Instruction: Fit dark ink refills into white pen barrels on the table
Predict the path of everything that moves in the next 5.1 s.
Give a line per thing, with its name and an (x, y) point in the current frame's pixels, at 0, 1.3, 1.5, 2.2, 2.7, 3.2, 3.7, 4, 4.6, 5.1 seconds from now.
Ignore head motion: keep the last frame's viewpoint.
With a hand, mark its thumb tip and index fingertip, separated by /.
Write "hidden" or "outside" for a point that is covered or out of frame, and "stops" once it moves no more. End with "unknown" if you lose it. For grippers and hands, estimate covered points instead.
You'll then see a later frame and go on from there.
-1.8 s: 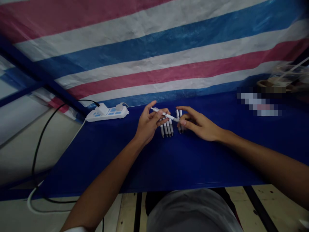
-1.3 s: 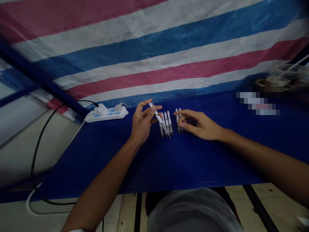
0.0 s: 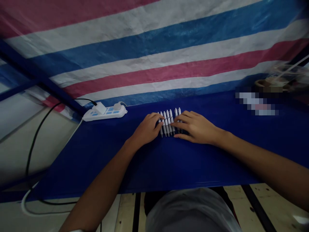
white pen with grey grip: (177, 119) (173, 119) (173, 123) (172, 124) (171, 124) (171, 124) (170, 123) (162, 120) (161, 119) (160, 120)
grey pen tip section: hidden hidden hidden hidden hidden hidden hidden (182, 116) (191, 107) (193, 111)
left hand: (162, 122)/(165, 120) (167, 121)/(171, 120) (167, 125)/(171, 126) (170, 125)/(171, 127) (171, 126)/(172, 126) (170, 124)/(170, 128) (169, 124)/(169, 126) (164, 121)/(168, 121) (163, 120)/(166, 120) (165, 120)/(167, 117)
right hand: (174, 136)/(170, 125) (179, 118)/(178, 126) (177, 124)/(185, 132) (177, 124)/(173, 125) (175, 126)/(171, 125) (176, 125)/(173, 123) (176, 122)/(173, 121) (181, 117)/(176, 117) (185, 109)/(182, 108) (180, 114)/(180, 117)

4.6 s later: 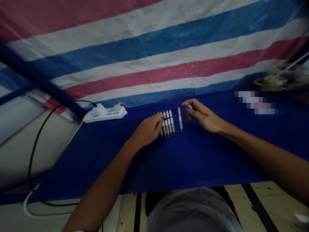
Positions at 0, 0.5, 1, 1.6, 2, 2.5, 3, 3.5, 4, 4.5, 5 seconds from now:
white pen with grey grip: (161, 120) (159, 121) (157, 118) (164, 123) (164, 124) (167, 126) (170, 125) (172, 124) (172, 124) (173, 125) (168, 117)
grey pen tip section: (190, 107) (192, 112) (196, 107) (187, 117) (187, 120) (185, 123) hidden hidden hidden hidden hidden
left hand: (162, 120)/(166, 120) (164, 121)/(166, 118) (161, 118)/(161, 117) (168, 123)/(172, 121) (167, 125)/(168, 125) (170, 127)/(172, 126) (173, 126)/(172, 127) (172, 126)/(172, 126) (172, 127)/(173, 126) (172, 128)/(174, 126) (165, 115)/(160, 109)
right hand: (185, 109)/(181, 108) (179, 114)/(180, 118) (182, 110)/(183, 113) (179, 116)/(177, 119) (178, 124)/(176, 123) (177, 127)/(173, 127) (175, 125)/(174, 125) (178, 122)/(172, 116) (178, 123)/(171, 117) (177, 124)/(172, 123) (178, 116)/(171, 114)

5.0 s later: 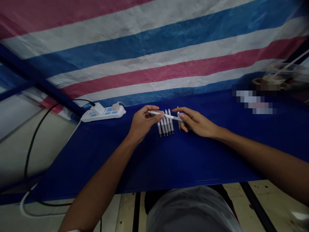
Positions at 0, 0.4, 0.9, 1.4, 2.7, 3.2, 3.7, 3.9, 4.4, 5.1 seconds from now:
white pen with grey grip: (167, 116) (160, 118) (166, 116) (174, 118) stops
white pen with grey grip: (179, 119) (179, 119) (179, 119) (179, 119) (172, 124) (172, 125) (170, 122) (169, 122) (161, 119) (161, 121)
grey pen tip section: hidden hidden hidden hidden hidden hidden hidden hidden (181, 111) (187, 114)
left hand: (163, 114)/(158, 108) (158, 108)/(152, 101) (160, 111)/(155, 100) (158, 116)/(161, 111) (170, 125)/(170, 122) (172, 127)/(171, 126) (170, 124)/(169, 126) (170, 124)/(171, 123) (165, 120)/(166, 124) (167, 121)/(169, 123)
right hand: (177, 114)/(170, 113) (177, 116)/(172, 110) (172, 136)/(165, 125) (173, 134)/(170, 125) (175, 124)/(178, 130) (176, 126)/(176, 130) (176, 122)/(170, 117) (176, 122)/(171, 118) (180, 111)/(179, 111) (177, 118)/(176, 119)

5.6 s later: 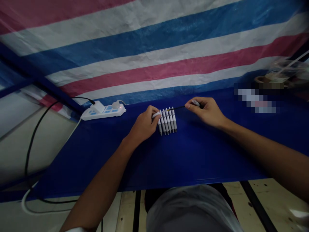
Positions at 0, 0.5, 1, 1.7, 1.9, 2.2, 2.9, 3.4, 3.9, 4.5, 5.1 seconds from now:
white pen with grey grip: (156, 115) (158, 115) (162, 120) (168, 123) (169, 123) (168, 123) (171, 122) (171, 124) (171, 123) stops
dark ink refill: (175, 108) (173, 110) (172, 117) hidden hidden hidden hidden hidden hidden hidden hidden
grey pen tip section: (196, 102) (194, 104) (187, 115) (180, 121) hidden hidden hidden hidden hidden hidden hidden
left hand: (159, 115)/(159, 114) (162, 116)/(163, 115) (168, 119)/(168, 120) (171, 124)/(172, 124) (172, 124)/(173, 124) (171, 124)/(172, 125) (171, 124)/(171, 124) (173, 125)/(173, 126) (173, 125)/(172, 126) (172, 126)/(172, 126) (172, 123)/(172, 120)
right hand: (183, 106)/(185, 109) (182, 109)/(181, 111) (179, 116)/(177, 118) (176, 124)/(173, 122) (175, 120)/(177, 125) (176, 120)/(177, 125) (178, 119)/(173, 115) (176, 122)/(172, 120) (177, 123)/(172, 118) (177, 121)/(172, 118) (177, 116)/(170, 117)

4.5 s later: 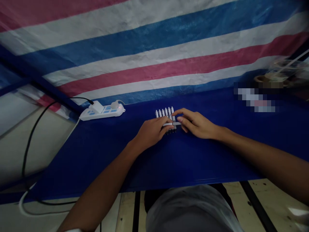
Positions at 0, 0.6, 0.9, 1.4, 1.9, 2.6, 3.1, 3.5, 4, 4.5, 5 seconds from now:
white pen with grey grip: (174, 119) (174, 119) (174, 119) (174, 119) (174, 119) (174, 119) (174, 119) (179, 106) (171, 118) (171, 124) (171, 122)
white pen with grey grip: (171, 124) (171, 121) (167, 113) (160, 119) (164, 119) (179, 117) stops
left hand: (172, 126)/(171, 126) (171, 123)/(171, 120) (162, 110)/(158, 105) (157, 106)/(154, 100) (160, 108)/(155, 100) (157, 111)/(160, 111) (158, 111)/(160, 112) (160, 113)/(163, 112) (170, 121)/(170, 117) (171, 125)/(170, 129) (170, 124)/(170, 125)
right hand: (176, 121)/(171, 118) (177, 116)/(169, 117) (178, 114)/(170, 115) (175, 123)/(168, 114) (171, 140)/(162, 129) (180, 131)/(175, 123) (173, 132)/(169, 122) (184, 108)/(176, 107) (177, 117)/(175, 117) (175, 126)/(176, 128) (177, 122)/(170, 117)

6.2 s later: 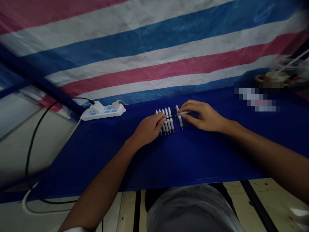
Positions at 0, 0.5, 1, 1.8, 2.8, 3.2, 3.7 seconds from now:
white pen with grey grip: (161, 119) (160, 119) (162, 121) (154, 114) (161, 118) (164, 121) (169, 124)
dark ink refill: (170, 117) (170, 115) (172, 118) (173, 107) (172, 115) (172, 119) hidden
grey pen tip section: (183, 113) (186, 111) (188, 114) (197, 104) (190, 112) (188, 117) (181, 121)
left hand: (165, 119)/(166, 123) (163, 118)/(164, 122) (167, 120)/(169, 121) (158, 114)/(157, 112) (165, 118)/(168, 117) (167, 121)/(171, 119) (173, 126)/(172, 127)
right hand: (182, 116)/(176, 115) (184, 114)/(181, 113) (179, 118)/(178, 120) (184, 105)/(184, 108) (181, 113)/(179, 114) (178, 121)/(174, 120) (174, 125)/(175, 125)

